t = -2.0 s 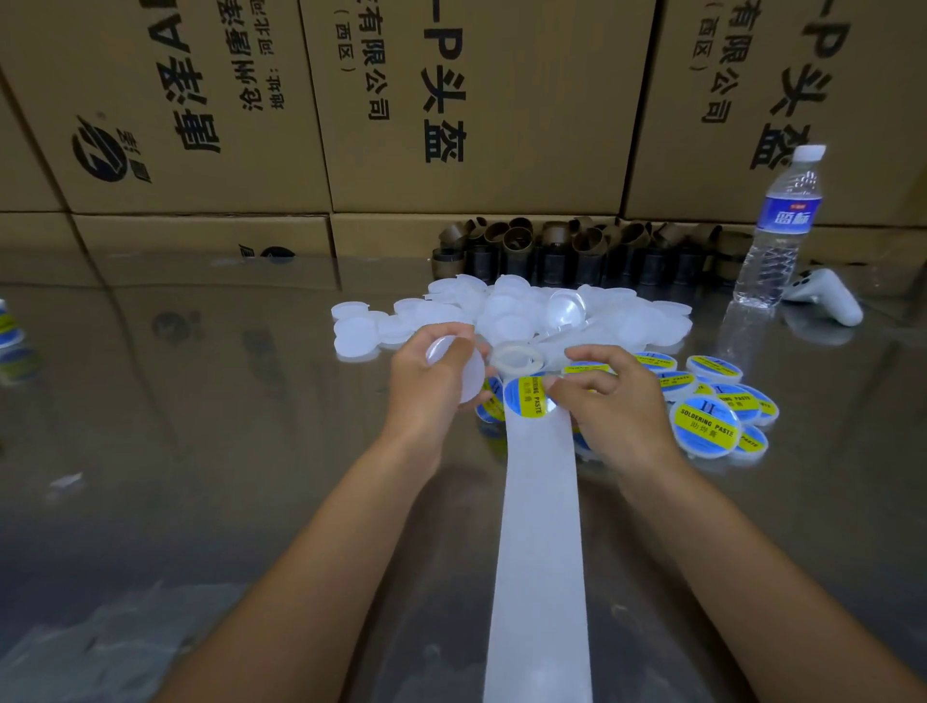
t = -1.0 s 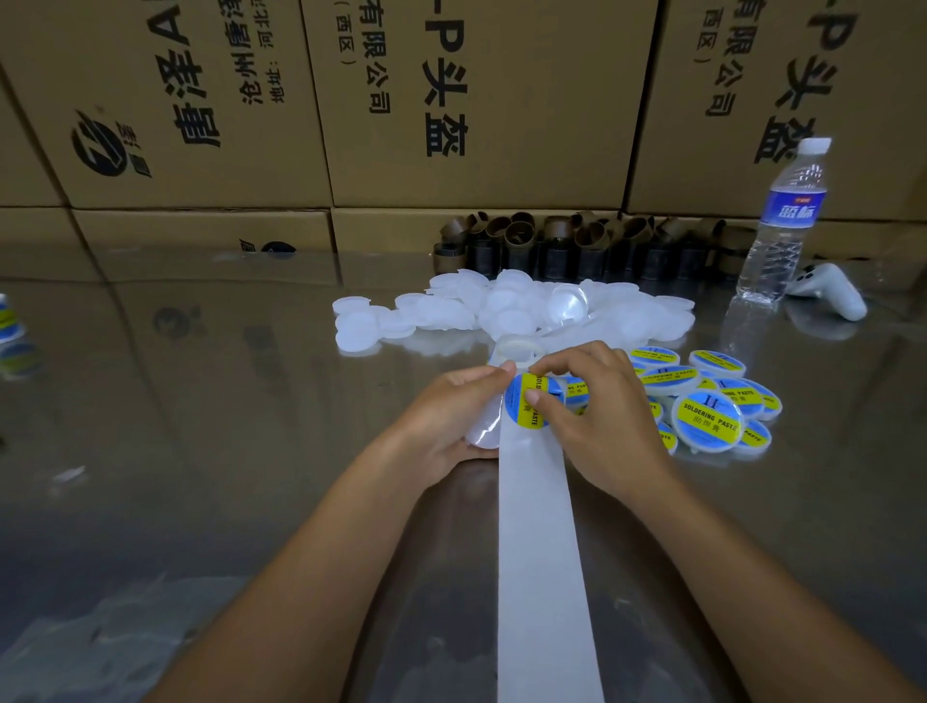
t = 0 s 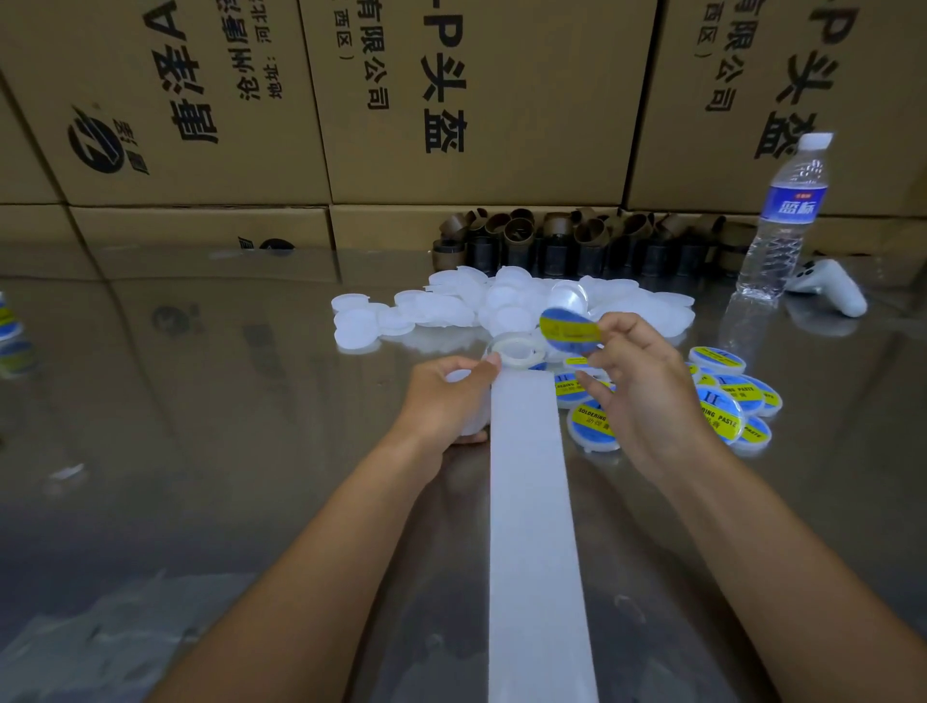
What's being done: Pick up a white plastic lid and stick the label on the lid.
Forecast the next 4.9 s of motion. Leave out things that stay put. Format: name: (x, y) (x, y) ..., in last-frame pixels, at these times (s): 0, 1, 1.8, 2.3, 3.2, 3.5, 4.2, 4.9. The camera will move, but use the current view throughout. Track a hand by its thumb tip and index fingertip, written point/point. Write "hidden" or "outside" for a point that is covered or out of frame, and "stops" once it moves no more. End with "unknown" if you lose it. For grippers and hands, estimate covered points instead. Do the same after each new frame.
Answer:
white plastic lid: (471, 403) (516, 392) (525, 392) (529, 392) (531, 387) (529, 384) (512, 370) (532, 348)
round blue and yellow label: (571, 330) (530, 372) (528, 391) (530, 391) (532, 385) (529, 384) (512, 370) (532, 348)
white label backing strip with roll: (535, 529) (558, 560) stops
left hand: (495, 352)/(496, 379) (488, 317)/(550, 353) (498, 318)/(571, 363) (503, 318)/(573, 366) (506, 318)/(569, 349) (521, 329)/(559, 354) (527, 335)/(544, 334) (524, 337)/(536, 347)
right hand: (581, 354)/(587, 333) (533, 360)/(514, 343) (524, 382)/(495, 358) (524, 383)/(497, 362) (526, 372)/(539, 307) (545, 357)/(551, 315) (529, 347)/(523, 367) (526, 354)/(539, 338)

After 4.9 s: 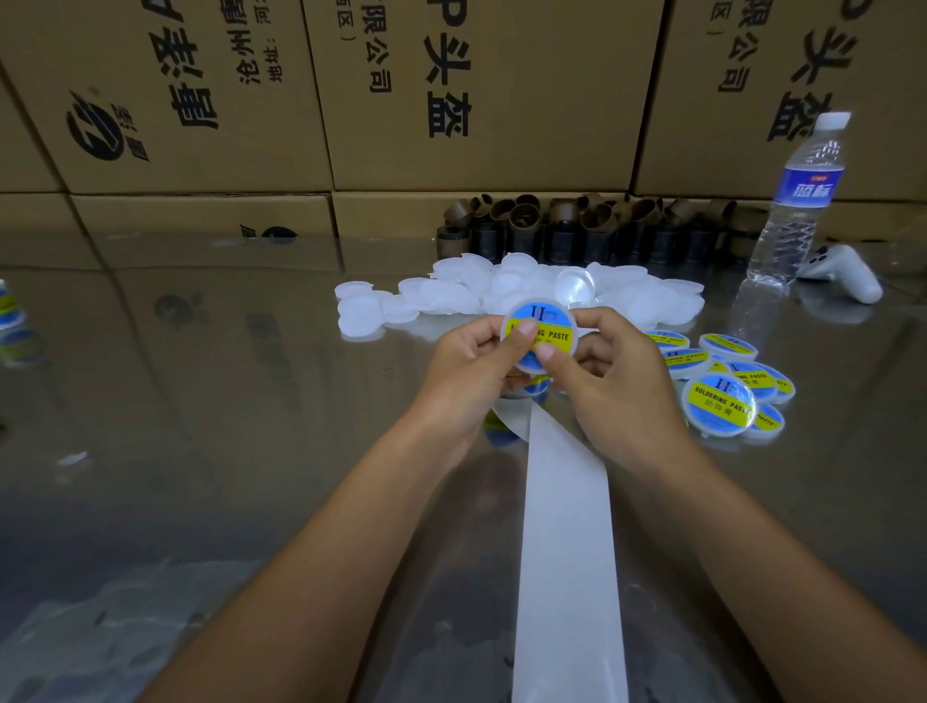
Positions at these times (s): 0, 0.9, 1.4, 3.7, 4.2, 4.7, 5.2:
white plastic lid: (539, 335) (650, 344) hidden (706, 390) stops
round blue and yellow label: (539, 335) (650, 344) hidden (705, 388) stops
round blue and yellow label: hidden hidden hidden hidden (513, 393) (514, 406) (489, 412)
round blue and yellow label: hidden hidden hidden hidden (516, 338) (507, 353) (482, 369)
white label backing strip with roll: (569, 548) (569, 548) (578, 539) hidden (514, 508) (520, 500) (501, 478)
left hand: (532, 322)/(544, 333) (453, 336)/(463, 320) (483, 381)/(455, 351) unknown
right hand: (533, 340)/(548, 323) (658, 333)/(660, 319) (664, 334)/(673, 308) unknown

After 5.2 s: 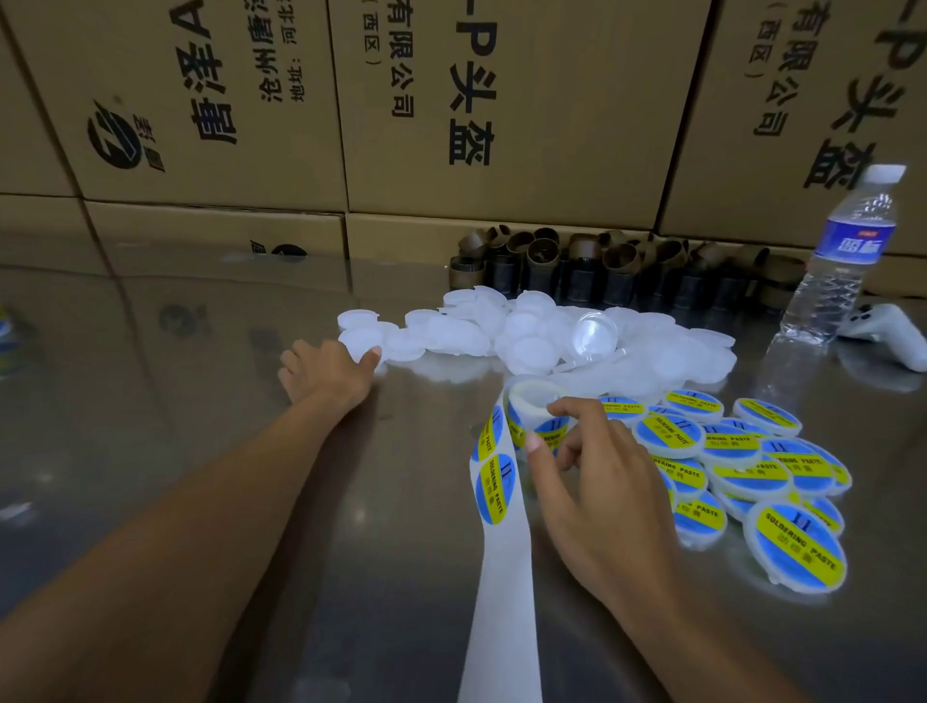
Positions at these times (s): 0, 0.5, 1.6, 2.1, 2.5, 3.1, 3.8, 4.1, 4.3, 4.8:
white plastic lid: (361, 345) (378, 344) (463, 400) (474, 419) (486, 432) (487, 466) (473, 467) (478, 454) (468, 430) (514, 429)
round blue and yellow label: (495, 488) (495, 488) (490, 497) (566, 416) (558, 420) (544, 440) (544, 461) (616, 391) (611, 346) (564, 407)
round blue and yellow label: (490, 433) (490, 433) (487, 452) (577, 375) (571, 376) (564, 393) (547, 407) stops
white label backing strip with roll: (505, 558) (505, 558) (498, 623) (539, 605) (535, 604) (529, 618) (505, 615) (527, 609) (537, 647) (537, 647)
left hand: (371, 345)/(332, 360) (404, 339)/(408, 320) (471, 346)/(487, 349) (486, 357)/(507, 363) (493, 376)/(525, 374) (524, 404)/(551, 407) (506, 407)/(533, 409) (515, 406)/(526, 410) (471, 368)/(486, 382) (497, 377)/(554, 384)
right hand: (528, 433)/(538, 411) (539, 429)/(548, 410) (486, 472)/(503, 432) (575, 406)/(596, 372) (564, 412)/(579, 376) (541, 430)/(545, 390) (564, 385)/(535, 460) (643, 353)/(618, 398) (593, 389)/(614, 334) (581, 388)/(556, 369)

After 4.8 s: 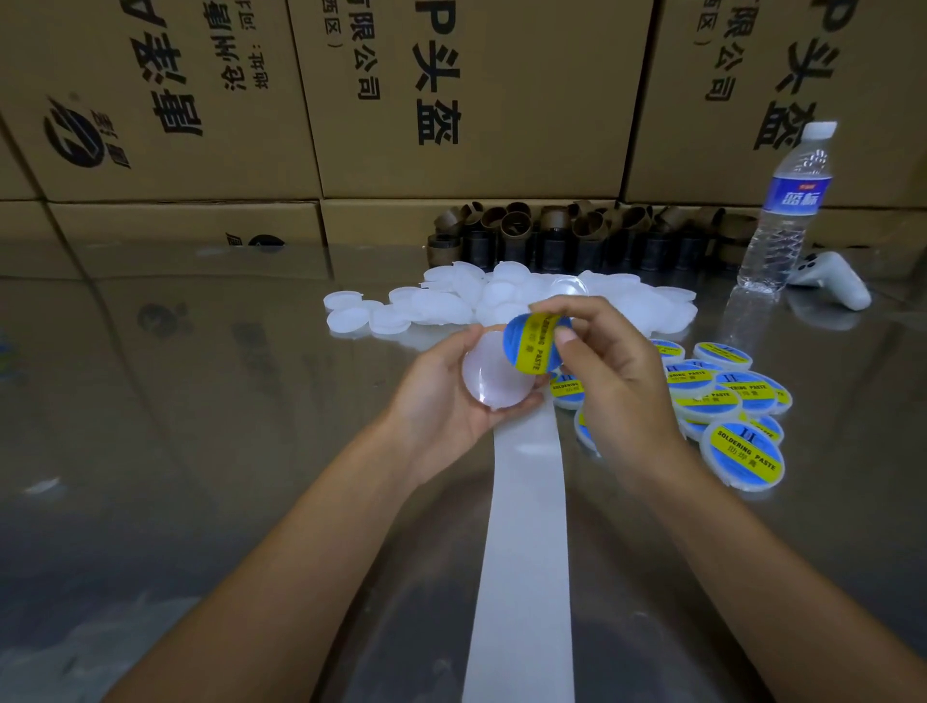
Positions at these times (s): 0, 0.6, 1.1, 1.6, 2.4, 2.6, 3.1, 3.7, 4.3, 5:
white plastic lid: (497, 370) (510, 384) (512, 387) (515, 385) (521, 388) (521, 391) (511, 363) (524, 343) (520, 343) (647, 334)
round blue and yellow label: (537, 344) (519, 393) (515, 393) (515, 390) (521, 388) (521, 391) (511, 363) (524, 343) (520, 343) (647, 334)
left hand: (479, 331)/(530, 334) (497, 335)/(550, 354) (503, 338)/(556, 359) (468, 312)/(570, 350) (494, 319)/(566, 352) (527, 353)/(556, 362) (515, 322)/(549, 318) (532, 348)/(539, 340) (536, 371)/(536, 342) (476, 344)/(487, 340)
right hand: (551, 328)/(528, 311) (524, 372)/(489, 381) (526, 375)/(484, 380) (533, 377)/(489, 372) (524, 374)/(540, 270) (532, 359)/(557, 278) (526, 337)/(530, 351) (525, 346)/(531, 340) (540, 337)/(545, 332) (667, 328)/(669, 318)

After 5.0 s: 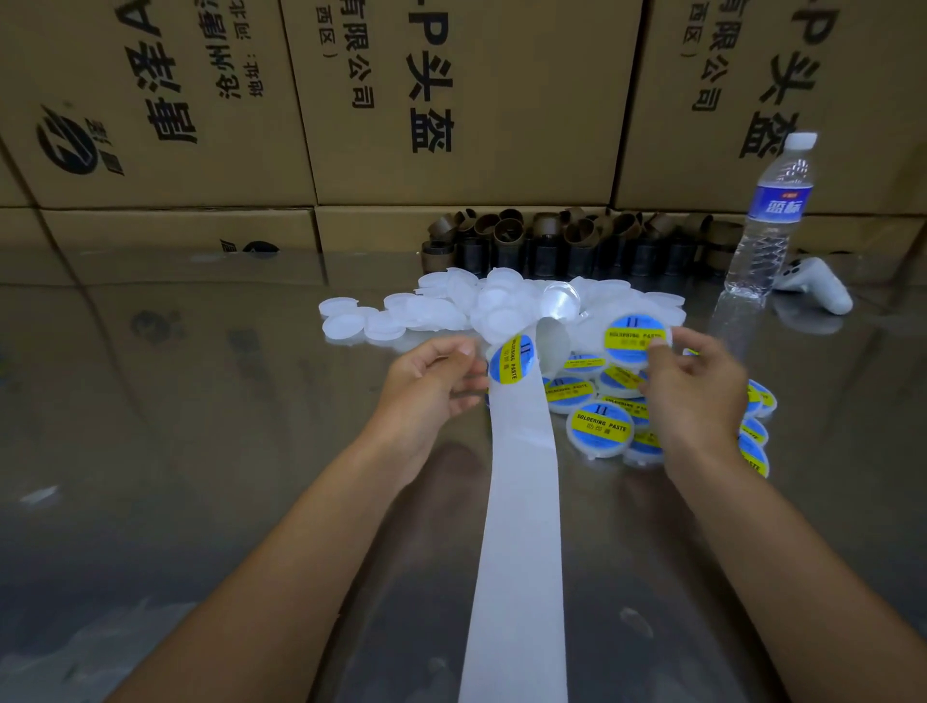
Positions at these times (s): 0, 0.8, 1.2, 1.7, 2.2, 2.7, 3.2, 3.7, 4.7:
white plastic lid: (636, 339) (700, 416) stops
round blue and yellow label: (636, 339) (700, 415) stops
white plastic lid: hidden hidden hidden (451, 349) (461, 345) (444, 355) (469, 319) (495, 345) (466, 397)
white label backing strip with roll: (523, 522) (523, 522) (523, 522) (523, 522) (523, 522) (523, 522) (523, 522) (523, 522) (508, 507)
left hand: (471, 350)/(481, 346) (471, 342)/(485, 330) (495, 355)/(496, 342) (471, 358)/(460, 365) (479, 353)/(446, 369) (458, 367)/(436, 337) (479, 322)/(494, 311) (512, 358)/(521, 308) (478, 334)/(505, 368)
right hand: (655, 334)/(657, 324) (588, 357)/(584, 343) (587, 357)/(581, 350) (589, 360)/(584, 352) (590, 361)/(584, 355) (592, 362)/(586, 358) (575, 359)/(570, 350) (516, 339)/(511, 388) (533, 370)/(552, 348)

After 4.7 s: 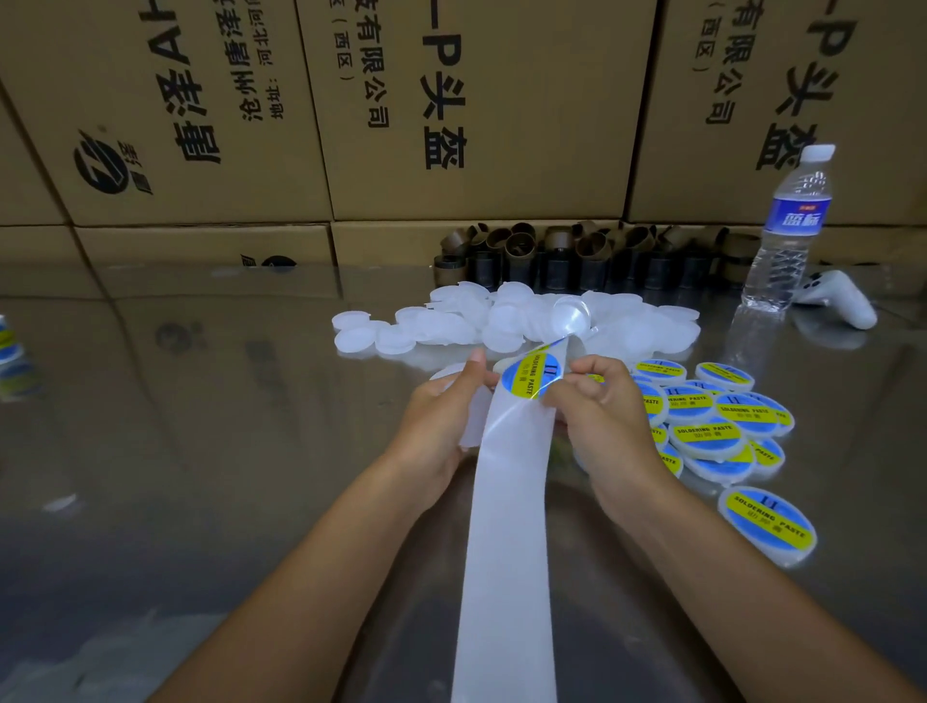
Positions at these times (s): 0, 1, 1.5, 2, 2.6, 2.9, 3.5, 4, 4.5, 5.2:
white plastic lid: (472, 413) (482, 402) (483, 403) (476, 421) (480, 417) (466, 393) (498, 392) (508, 406) (512, 415) (514, 416)
round blue and yellow label: (532, 374) (533, 390) (535, 397) (517, 414) (582, 350) (580, 300) (551, 340) (523, 405) (516, 415) (517, 416)
white label backing strip with roll: (508, 529) (510, 539) (509, 542) (492, 544) (517, 538) (533, 547) stops
left hand: (484, 351)/(511, 384) (515, 387)/(521, 374) (520, 389)/(530, 381) (507, 379)/(524, 388) (514, 380)/(522, 390) (452, 347)/(480, 360) (485, 349)/(525, 355) (499, 355)/(547, 369) (503, 359)/(555, 379) (503, 360)/(558, 376)
right hand: (540, 387)/(559, 365) (534, 383)/(543, 356) (535, 388)/(536, 370) (511, 390)/(518, 395) (620, 319)/(602, 346) (572, 349)/(593, 305) (572, 343)/(558, 314) (532, 379)/(493, 380) (515, 395)/(478, 400) (515, 399)/(482, 399)

